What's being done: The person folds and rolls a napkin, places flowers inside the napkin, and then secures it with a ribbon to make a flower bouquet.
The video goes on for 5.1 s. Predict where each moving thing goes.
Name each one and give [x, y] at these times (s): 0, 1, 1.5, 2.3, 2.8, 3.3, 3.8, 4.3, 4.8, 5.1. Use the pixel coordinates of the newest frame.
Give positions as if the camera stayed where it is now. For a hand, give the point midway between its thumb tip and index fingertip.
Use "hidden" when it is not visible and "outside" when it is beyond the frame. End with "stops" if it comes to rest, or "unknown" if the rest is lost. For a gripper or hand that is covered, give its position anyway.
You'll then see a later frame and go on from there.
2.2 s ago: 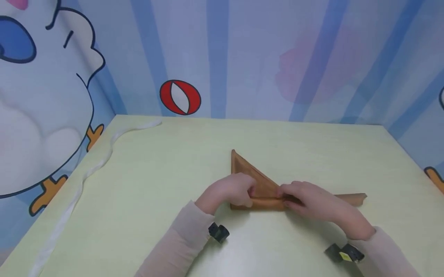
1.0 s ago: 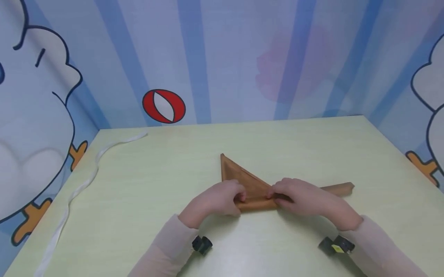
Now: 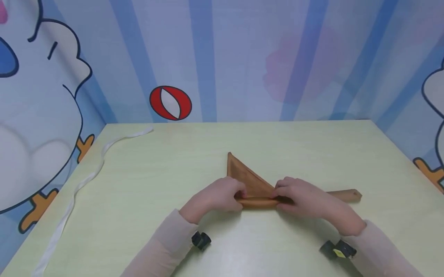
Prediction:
left hand: [239, 198] [238, 197] [237, 195] [237, 193] [237, 191] [236, 189] stops
right hand: [269, 197] [269, 193] [268, 192] [267, 192] [267, 188] stops

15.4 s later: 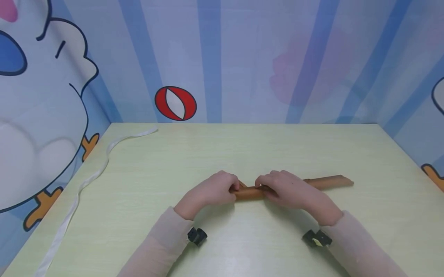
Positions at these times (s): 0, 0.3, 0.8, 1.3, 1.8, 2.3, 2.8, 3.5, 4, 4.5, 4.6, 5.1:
brown cloth napkin: [271, 192] [271, 192] [274, 191] [274, 193] [275, 192] [276, 192] [277, 191] stops

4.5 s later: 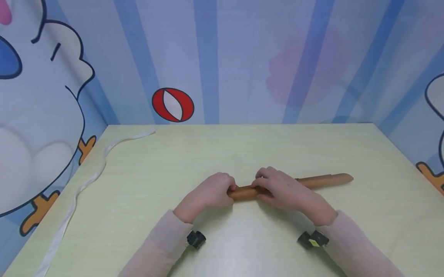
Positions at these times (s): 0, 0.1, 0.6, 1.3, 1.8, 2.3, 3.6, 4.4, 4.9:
brown cloth napkin: [277, 189] [277, 189] [277, 189] [277, 188] [278, 188] [279, 186] [274, 184] [264, 186] [257, 192]
left hand: [230, 192] [230, 191] [231, 192] [231, 191] [231, 192] [231, 192] [232, 193] [235, 207] [240, 222]
right hand: [253, 187] [254, 187] [253, 189] [253, 187] [252, 186] [252, 186] [273, 174] [265, 173] [256, 177]

